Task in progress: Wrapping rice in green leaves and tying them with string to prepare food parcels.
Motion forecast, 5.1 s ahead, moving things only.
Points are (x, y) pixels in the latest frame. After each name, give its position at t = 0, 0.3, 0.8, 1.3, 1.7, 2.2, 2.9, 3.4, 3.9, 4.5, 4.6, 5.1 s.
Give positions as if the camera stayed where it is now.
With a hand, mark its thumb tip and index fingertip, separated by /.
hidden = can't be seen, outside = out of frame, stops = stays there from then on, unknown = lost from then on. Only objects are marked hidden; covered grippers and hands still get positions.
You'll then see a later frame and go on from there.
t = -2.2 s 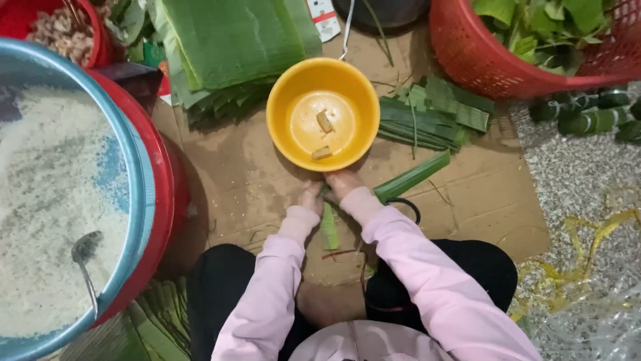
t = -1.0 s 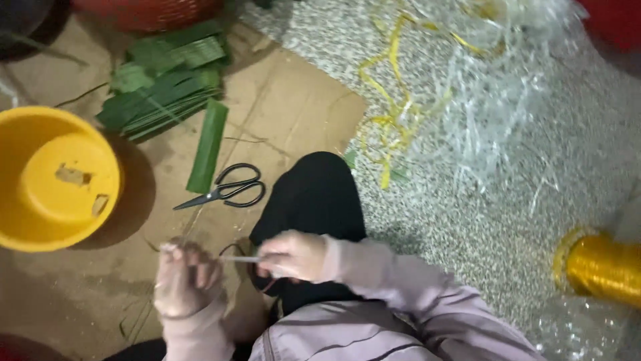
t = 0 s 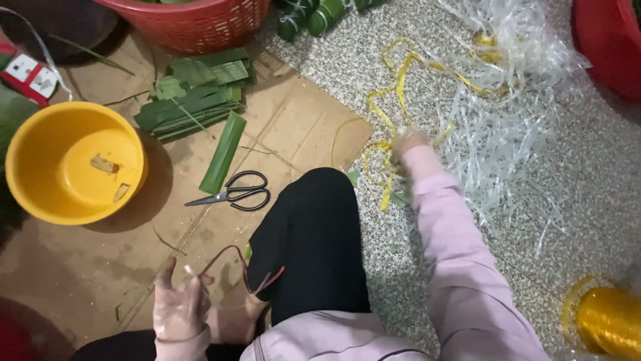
red tying string: (242, 261) (226, 278) (165, 325) stops
long clear plastic strip: (416, 135) (457, 72) (280, 258) (264, 271) (258, 280) (284, 271) (235, 290) (257, 316) (238, 297) (244, 298) (244, 300) (235, 294)
left hand: (194, 284)/(170, 262) (188, 277)/(166, 261) (198, 308)/(205, 295) (255, 308)/(208, 270) (235, 320)/(236, 314) (206, 298)/(207, 291) (194, 306)/(219, 275) (222, 294)/(231, 283) (238, 312)/(234, 306) (243, 316)/(249, 312) (241, 319)/(250, 315) (243, 307)/(247, 306)
right hand: (399, 144)/(404, 147) (505, 30)/(490, 27) (359, 307)/(351, 303) (259, 312)/(245, 293) (266, 272)/(261, 265) (266, 216)/(279, 209) (231, 295)/(234, 300) (240, 292)/(230, 284) (241, 293)/(252, 292) (254, 297)/(248, 295) (253, 300)/(245, 298) (244, 296)/(228, 294)

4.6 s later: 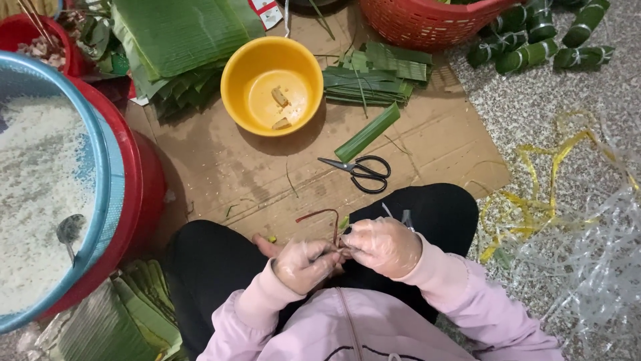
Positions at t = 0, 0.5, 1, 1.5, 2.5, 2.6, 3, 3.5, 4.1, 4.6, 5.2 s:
red tying string: (337, 217) (337, 217) (337, 217) (337, 217) (337, 217) (337, 217) (337, 217) (337, 217) (337, 217) (330, 231) (233, 210)
long clear plastic strip: (343, 246) (341, 235) (349, 238) (339, 235) (342, 238) (342, 242) (369, 223) (411, 233) (373, 227) (430, 182) (430, 182)
left hand: (331, 259)/(338, 260) (342, 249)/(344, 251) (350, 245)/(346, 241) (343, 240)/(341, 237) (334, 239)/(336, 240) (324, 235)/(328, 247) (326, 206)/(332, 224) (360, 223)/(361, 227) (323, 210)/(315, 215) (260, 224)/(286, 204) (196, 212)/(193, 213)
right hand: (351, 250)/(348, 244) (348, 241)/(340, 231) (352, 235)/(349, 230) (343, 239)/(340, 230) (349, 242)/(351, 231) (352, 243)/(354, 237) (370, 228)/(370, 229) (425, 182)/(415, 188) (434, 236)/(429, 236) (371, 240)/(374, 220) (269, 236)/(278, 228)

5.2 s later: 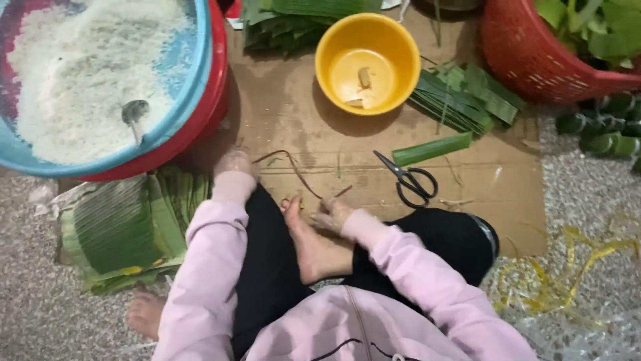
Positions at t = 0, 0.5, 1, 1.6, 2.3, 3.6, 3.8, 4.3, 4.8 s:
metal spoon: (134, 120) (134, 120) (134, 120) (134, 120) (134, 120) (134, 120) (134, 120) (134, 120) (132, 49)
red tying string: (301, 178) (299, 166) (301, 166) (307, 159) (274, 165) stops
banana leaf wrapper: (120, 229) (120, 229) (120, 229) (120, 229) (120, 234) (341, 145) (362, 157) (356, 139) (314, 172)
left hand: (248, 162)/(242, 161) (216, 191)/(212, 189) (264, 166)/(266, 163) (254, 162)/(252, 159) (150, 228)/(125, 218) (317, 164)/(309, 164) (336, 169)/(324, 169) (299, 241)/(296, 245) (317, 165)/(323, 171)
right hand: (315, 214)/(321, 208) (344, 191)/(342, 180) (351, 176)/(345, 171) (375, 152)/(377, 151) (185, 210)/(175, 198) (390, 160)/(398, 160) (391, 178)/(397, 169) (193, 172)/(183, 131) (127, 52)/(131, 53)

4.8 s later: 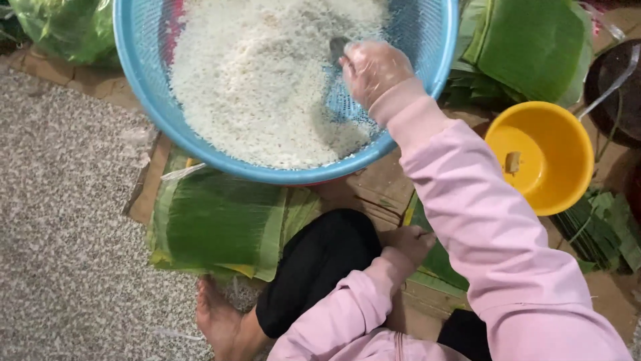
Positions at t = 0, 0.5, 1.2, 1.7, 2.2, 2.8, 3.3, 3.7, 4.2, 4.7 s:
metal spoon: (346, 55) (351, 102) (490, 177) (464, 274) (476, 265) (470, 277) (444, 169) (350, 92) stops
banana leaf wrapper: (436, 251) (440, 242) (442, 249) (434, 244) (439, 245) (455, 252) (441, 243) (445, 249) (452, 246) (452, 245)
yellowish filling piece: (509, 196) (509, 196) (509, 196) (509, 196) (509, 196) (509, 196) (509, 196) (497, 201) (484, 207) (443, 253)
left hand: (432, 238)/(426, 241) (424, 235)/(419, 243) (393, 225)/(391, 221) (418, 256)/(419, 252) (418, 253)/(419, 243) (427, 253)/(421, 248) (427, 254)/(421, 251) (427, 254)/(424, 247) (427, 238)/(422, 227) (427, 239)/(423, 230)
right hand: (348, 60)/(347, 61) (377, 78)/(367, 86) (576, 187)/(561, 195) (483, 293)/(483, 288) (495, 289)/(494, 289) (486, 315)/(487, 306) (534, 203)/(517, 201) (476, 163)/(480, 168) (478, 214)/(487, 219) (503, 192)/(509, 198)

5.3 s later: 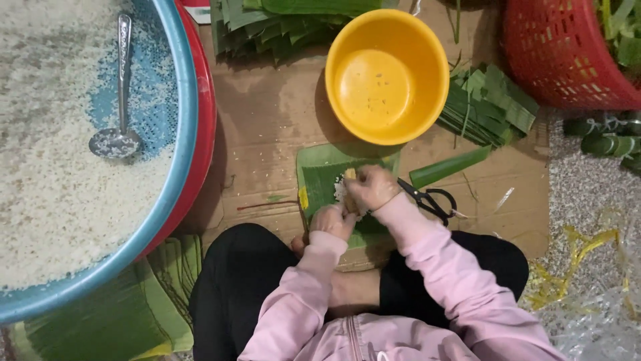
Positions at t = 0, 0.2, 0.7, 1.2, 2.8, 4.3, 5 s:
metal spoon: (122, 100) (122, 100) (122, 100) (122, 100) (84, 86) (360, 156) (369, 193)
banana leaf wrapper: (346, 193) (344, 192) (345, 194) (353, 196) (330, 184) (345, 192) (334, 189)
left hand: (350, 215)/(345, 219) (348, 216)/(343, 219) (352, 215)/(342, 218) (346, 201)/(338, 210) (309, 166)/(308, 161) (318, 171)/(317, 159) (322, 180)/(331, 170)
right hand: (348, 184)/(357, 184) (345, 193)/(356, 196) (349, 195)/(355, 201) (382, 162)/(387, 171) (35, 76)/(51, 78) (411, 138)/(395, 152) (373, 216)/(383, 220)

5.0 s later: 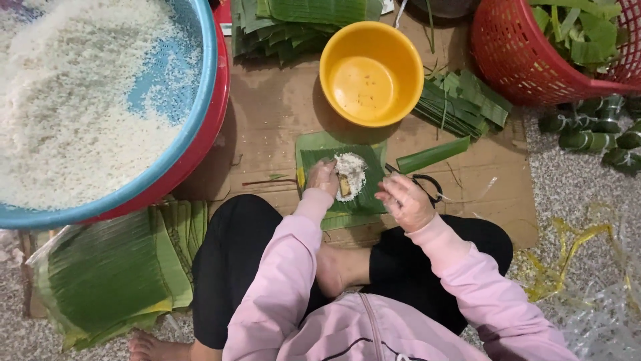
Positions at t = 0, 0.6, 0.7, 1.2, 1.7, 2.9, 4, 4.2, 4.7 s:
metal spoon: (373, 175) (367, 194) (368, 192) (363, 180) (220, 82) (155, 107) stops
banana leaf wrapper: (343, 178) (341, 174) (340, 173) (341, 175) (337, 191) (350, 176) (347, 178) (348, 179) (331, 178)
left hand: (331, 170)/(339, 162) (333, 177)/(335, 170) (334, 179)/(336, 174) (340, 177)/(340, 173) (312, 175)/(310, 177) (331, 182)/(324, 182) (335, 180)/(326, 181) (334, 180)/(327, 182) (325, 183)/(320, 190)
right hand: (375, 188)/(384, 189) (379, 217)/(376, 205) (378, 218)/(378, 206) (368, 207)/(361, 202) (262, 68)/(245, 63) (365, 179)/(376, 173) (362, 185)/(362, 173) (358, 180)/(360, 171) (331, 184)/(328, 172)

